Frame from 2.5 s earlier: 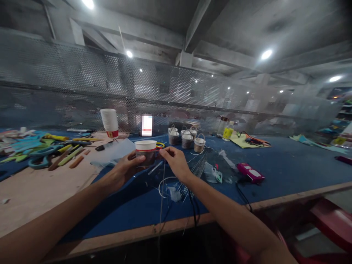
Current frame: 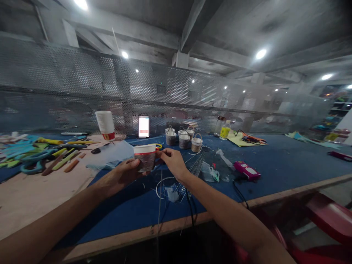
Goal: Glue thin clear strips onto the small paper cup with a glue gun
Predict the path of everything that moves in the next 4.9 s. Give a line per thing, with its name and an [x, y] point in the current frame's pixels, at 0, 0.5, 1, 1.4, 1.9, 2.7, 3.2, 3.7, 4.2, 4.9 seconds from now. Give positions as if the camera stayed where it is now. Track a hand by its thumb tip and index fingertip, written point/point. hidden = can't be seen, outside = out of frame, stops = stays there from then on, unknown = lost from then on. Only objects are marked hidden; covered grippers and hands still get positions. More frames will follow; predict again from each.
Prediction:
small paper cup with red band: [145, 158] [147, 156] [146, 155] [144, 155] [145, 156] [145, 157] [145, 157] [144, 156] [140, 153] [136, 152]
long thin twine strand: [161, 196] [161, 196] [161, 197] [160, 198] [160, 198] [159, 199] [160, 199] [159, 198] [153, 198] [153, 201]
left hand: [142, 158]/[153, 153] [144, 157]/[151, 153] [146, 159]/[150, 153] [147, 161]/[151, 154] [146, 160]/[152, 156] [145, 158]/[152, 155] [146, 159]/[153, 157] [146, 158]/[152, 154] [141, 156]/[146, 152] [140, 156]/[138, 154]
right hand: [155, 149]/[157, 158] [158, 150]/[158, 157] [156, 152]/[157, 158] [155, 153]/[156, 159] [155, 154]/[156, 160] [154, 154]/[155, 159] [155, 154]/[156, 159] [156, 152]/[156, 158] [164, 152]/[164, 150] [172, 161]/[174, 156]

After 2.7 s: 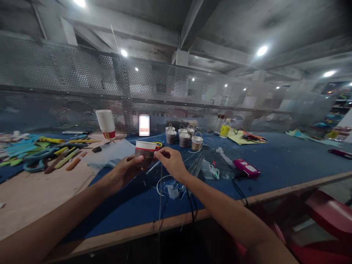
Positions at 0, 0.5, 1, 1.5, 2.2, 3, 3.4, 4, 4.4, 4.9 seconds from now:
small paper cup with red band: [145, 155] [146, 155] [145, 154] [141, 151] stops
long thin twine strand: [160, 196] [160, 196] [159, 195] [154, 195] [154, 198] [150, 194] stops
left hand: [146, 156]/[152, 153] [147, 157]/[153, 155] [146, 156]/[153, 152] [142, 155]/[147, 150] [140, 155]/[139, 152] [137, 151]/[145, 149] [140, 153]/[147, 149] stops
right hand: [155, 152]/[155, 157] [155, 153]/[156, 157] [157, 150]/[156, 156] [165, 150]/[164, 148] [172, 159]/[175, 155] [159, 154]/[162, 157] [158, 160]/[164, 160] stops

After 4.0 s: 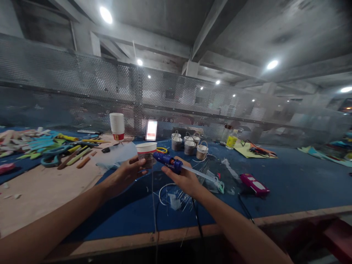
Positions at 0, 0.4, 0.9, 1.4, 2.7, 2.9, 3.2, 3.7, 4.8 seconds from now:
blue hot glue gun: [170, 162] [170, 162] [171, 162] [171, 162] [173, 160] [173, 160] [173, 159] [174, 159] [176, 157]
right hand: [163, 168]/[168, 169] [163, 167]/[168, 168] [164, 167]/[168, 168] [164, 167]/[168, 168] [166, 165]/[169, 166] [167, 164]/[167, 164] [166, 164]/[166, 161] [167, 163]/[165, 158] [168, 162]/[167, 162]

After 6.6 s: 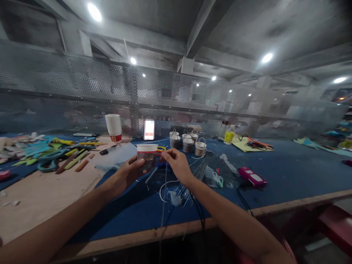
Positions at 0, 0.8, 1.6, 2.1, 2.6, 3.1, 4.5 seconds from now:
left hand: [147, 158]/[153, 152] [147, 160]/[154, 154] [147, 160]/[154, 154] [145, 161]/[154, 155] [145, 160]/[155, 154] [148, 159]/[156, 156] [153, 164]/[157, 157]

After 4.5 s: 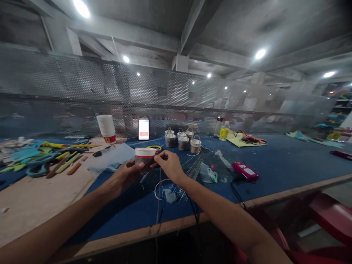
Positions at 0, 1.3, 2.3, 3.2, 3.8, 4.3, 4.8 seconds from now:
right hand: [154, 156]/[157, 160] [153, 156]/[154, 158] [153, 156]/[155, 160] [153, 155]/[156, 159] [154, 155]/[156, 158] [154, 156]/[156, 159] [148, 161]/[150, 161]

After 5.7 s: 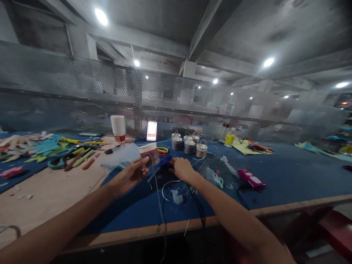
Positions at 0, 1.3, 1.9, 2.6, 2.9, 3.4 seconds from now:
blue hot glue gun: [166, 161] [177, 154] [173, 162] stops
right hand: [170, 169]/[173, 163] [169, 162]/[170, 163] [168, 168]/[176, 170] stops

